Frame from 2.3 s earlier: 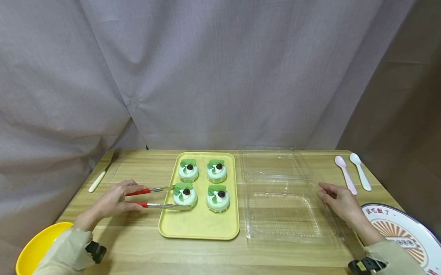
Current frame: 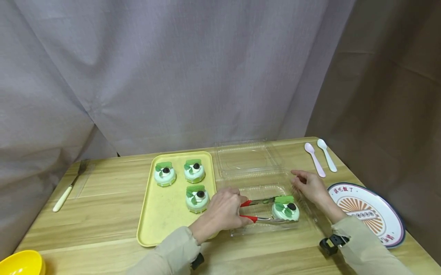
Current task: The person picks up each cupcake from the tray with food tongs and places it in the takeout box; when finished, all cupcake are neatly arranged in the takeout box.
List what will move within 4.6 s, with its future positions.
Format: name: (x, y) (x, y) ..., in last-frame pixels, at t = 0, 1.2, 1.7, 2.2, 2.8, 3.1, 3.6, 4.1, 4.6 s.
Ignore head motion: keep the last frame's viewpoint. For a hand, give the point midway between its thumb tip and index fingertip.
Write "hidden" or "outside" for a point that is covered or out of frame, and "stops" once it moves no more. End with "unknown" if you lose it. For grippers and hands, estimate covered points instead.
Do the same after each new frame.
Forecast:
red-handled metal tongs: (254, 211) (167, 194) (152, 202) (157, 202) (159, 202) (159, 203) (163, 209) (166, 195) (223, 187)
green cupcake with dark berry: (197, 199) (197, 199) (197, 199) (197, 199) (196, 198) (196, 198) (196, 198) (201, 186) (256, 188)
left hand: (256, 212) (171, 194) (157, 202) (161, 202) (163, 202) (163, 203) (167, 209) (170, 196) (224, 187)

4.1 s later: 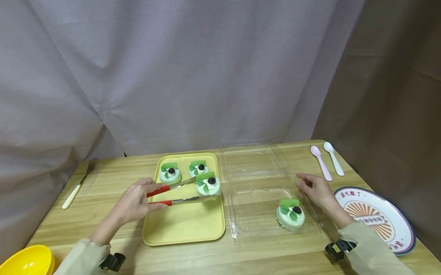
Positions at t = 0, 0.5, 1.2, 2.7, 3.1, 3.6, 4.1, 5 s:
red-handled metal tongs: (172, 195) (228, 188) (242, 190) (245, 191) (243, 191) stops
green cupcake with dark berry: (207, 185) (262, 189) (273, 192) stops
left hand: (176, 196) (229, 188) (246, 189) stops

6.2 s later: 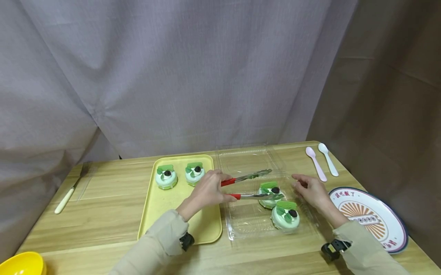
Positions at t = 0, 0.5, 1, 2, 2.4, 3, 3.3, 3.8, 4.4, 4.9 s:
red-handled metal tongs: (238, 188) (229, 185) (197, 190) (239, 212) (239, 212) (234, 211) (236, 212) (241, 212) stops
left hand: (241, 189) (232, 186) (201, 190) (242, 211) (241, 212) (237, 210) (238, 211) (243, 214) stops

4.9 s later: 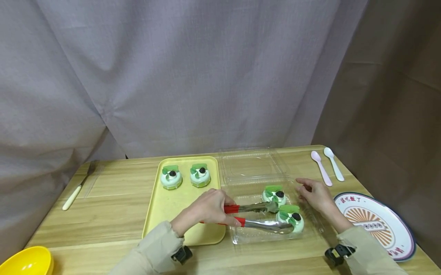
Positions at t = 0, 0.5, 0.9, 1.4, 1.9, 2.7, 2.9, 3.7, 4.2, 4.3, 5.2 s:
red-handled metal tongs: (243, 215) (229, 202) (159, 176) (135, 183) (136, 186) (190, 198) (209, 208) (228, 213) (227, 213) (227, 212) (226, 208)
green cupcake with dark berry: (171, 177) (171, 177) (171, 177) (171, 177) (171, 177) (232, 194) (251, 206) (261, 217) (260, 219) (258, 219) (260, 224)
left hand: (245, 218) (230, 200) (164, 177) (139, 185) (141, 188) (191, 198) (212, 207) (230, 214) (231, 213) (230, 216) (227, 211)

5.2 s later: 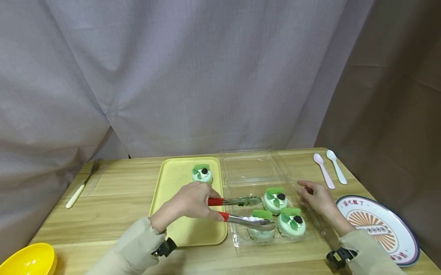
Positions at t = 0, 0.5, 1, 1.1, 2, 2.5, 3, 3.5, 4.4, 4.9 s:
red-handled metal tongs: (227, 209) (177, 172) (168, 177) (169, 178) (173, 180) (202, 188) (215, 196) (217, 200) stops
green cupcake with dark berry: (202, 175) (202, 175) (202, 175) (202, 175) (207, 171) (241, 184) (251, 192) (251, 196) (250, 200) (249, 200)
left hand: (228, 212) (181, 173) (171, 177) (172, 177) (176, 181) (204, 188) (219, 197) (219, 200) (222, 203) (222, 203)

